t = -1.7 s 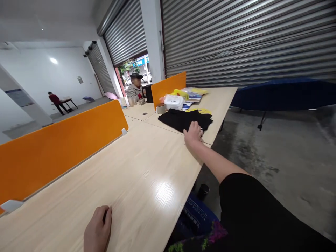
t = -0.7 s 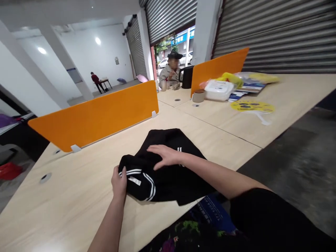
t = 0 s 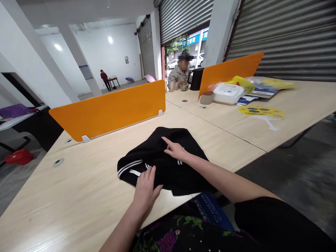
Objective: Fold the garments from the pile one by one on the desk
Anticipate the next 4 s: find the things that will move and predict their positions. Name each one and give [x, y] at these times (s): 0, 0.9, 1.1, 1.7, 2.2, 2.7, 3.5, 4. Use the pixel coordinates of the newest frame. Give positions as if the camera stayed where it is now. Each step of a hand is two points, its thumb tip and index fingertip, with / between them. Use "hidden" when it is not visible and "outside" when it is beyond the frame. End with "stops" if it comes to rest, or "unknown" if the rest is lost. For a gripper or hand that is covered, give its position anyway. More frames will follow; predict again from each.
black button-up jacket with white striped trim: [163, 162] [122, 173] [122, 174] [146, 170] [158, 170] [150, 184] [147, 186] [145, 190]
left hand: [156, 180]/[155, 166] [104, 180]/[102, 174] [103, 186]/[101, 180] [164, 212]/[167, 208] [110, 191]/[115, 187] [113, 211]/[111, 194] [127, 167]/[125, 161] unknown
right hand: [165, 151]/[159, 142] [152, 155]/[151, 147] [151, 166]/[148, 153] [174, 144]/[167, 144] [190, 148]/[184, 144] [184, 167]/[177, 156] [157, 157]/[155, 151] [158, 156]/[156, 151]

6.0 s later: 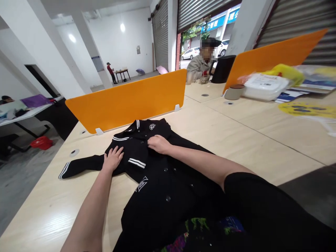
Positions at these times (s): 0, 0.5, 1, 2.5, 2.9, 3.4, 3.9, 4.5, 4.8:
black button-up jacket with white striped trim: [162, 175] [165, 173] [161, 173] [151, 173] [147, 175] [148, 181] [150, 182] [154, 180] [155, 184]
left hand: [122, 153]/[122, 146] [119, 153]/[118, 148] [116, 161]/[118, 154] [119, 180]/[121, 168] [106, 166]/[109, 159] [144, 230]/[138, 233] [132, 224]/[133, 221] [151, 221]/[149, 200] [144, 220]/[144, 200]
right hand: [150, 145]/[148, 142] [195, 136]/[196, 133] [175, 154]/[172, 147] [158, 168]/[153, 161] [152, 162]/[148, 156] [154, 165]/[149, 159] [157, 187]/[160, 184] [162, 222]/[167, 206] [175, 232]/[173, 213]

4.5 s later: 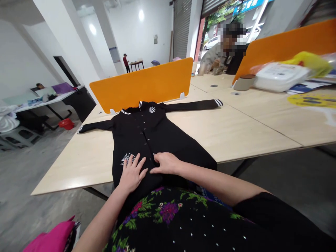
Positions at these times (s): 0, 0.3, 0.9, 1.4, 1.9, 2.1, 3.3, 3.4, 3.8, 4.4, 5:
left hand: [145, 169]/[145, 158] [140, 168]/[142, 157] [139, 173]/[140, 160] [155, 178]/[160, 166] [142, 147]/[146, 144] [140, 131]/[141, 128] [146, 133]/[145, 127] [145, 133]/[144, 126] [140, 133]/[139, 127] [139, 130]/[141, 131] [147, 134]/[145, 127]
right hand: [151, 168]/[157, 161] [159, 174]/[160, 165] [160, 173]/[154, 173] [170, 188]/[161, 180] [174, 133]/[175, 129] [173, 134]/[175, 134] [141, 114]/[144, 113] [142, 114]/[144, 113] [140, 108]/[140, 109] [138, 118]/[137, 115] [137, 118]/[135, 115]

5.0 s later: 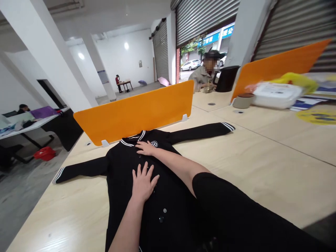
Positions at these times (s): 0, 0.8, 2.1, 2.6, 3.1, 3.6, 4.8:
black button-up jacket with white striped trim: [159, 188] [158, 187] [161, 193] [153, 189] stops
left hand: [156, 176]/[152, 165] [154, 176]/[152, 166] [156, 176]/[153, 166] [141, 169]/[136, 160] [89, 167]/[88, 164] [88, 150]/[90, 149] [118, 163]/[114, 160]
right hand: [139, 151]/[135, 146] [207, 129]/[210, 129] [155, 143]/[155, 141] [158, 147]/[160, 142] [147, 164]/[144, 156] [147, 153]/[145, 148] [167, 145]/[165, 144]

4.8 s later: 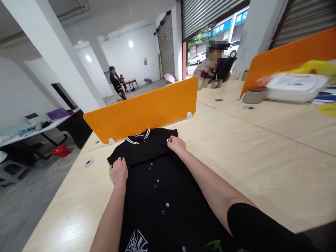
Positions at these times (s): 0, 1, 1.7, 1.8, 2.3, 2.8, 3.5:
black button-up jacket with white striped trim: [159, 185] [159, 185] [163, 194] [163, 194] [160, 187] [162, 191] [165, 198]
left hand: [123, 160]/[120, 157] [128, 158]/[126, 152] [144, 169]/[141, 161] [145, 171]/[141, 162] [134, 165]/[129, 157] [137, 175]/[132, 165] [144, 226]/[142, 206]
right hand: [170, 143]/[168, 142] [157, 152]/[159, 144] [162, 161]/[161, 151] [165, 164]/[164, 154] [162, 149]/[163, 141] [164, 151]/[165, 141] [181, 177]/[177, 165]

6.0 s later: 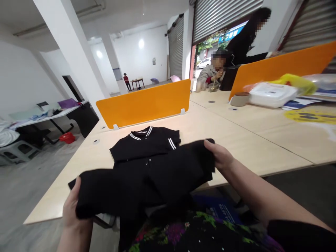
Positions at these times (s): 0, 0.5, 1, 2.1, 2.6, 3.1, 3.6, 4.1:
black button-up jacket with white striped trim: [147, 172] [149, 157] [151, 162] [130, 160] [127, 171] [129, 178] [126, 176] [131, 168]
left hand: [79, 177]/[94, 175] [118, 147]/[118, 149] [118, 158]/[114, 155] [149, 166]/[150, 158] unknown
right hand: [198, 140]/[189, 145] [171, 129]/[169, 130] [175, 142]/[178, 135] [134, 137]/[134, 133] [129, 156]/[129, 152] [144, 148]/[146, 149] [140, 146]/[141, 146] [147, 152]/[149, 150]

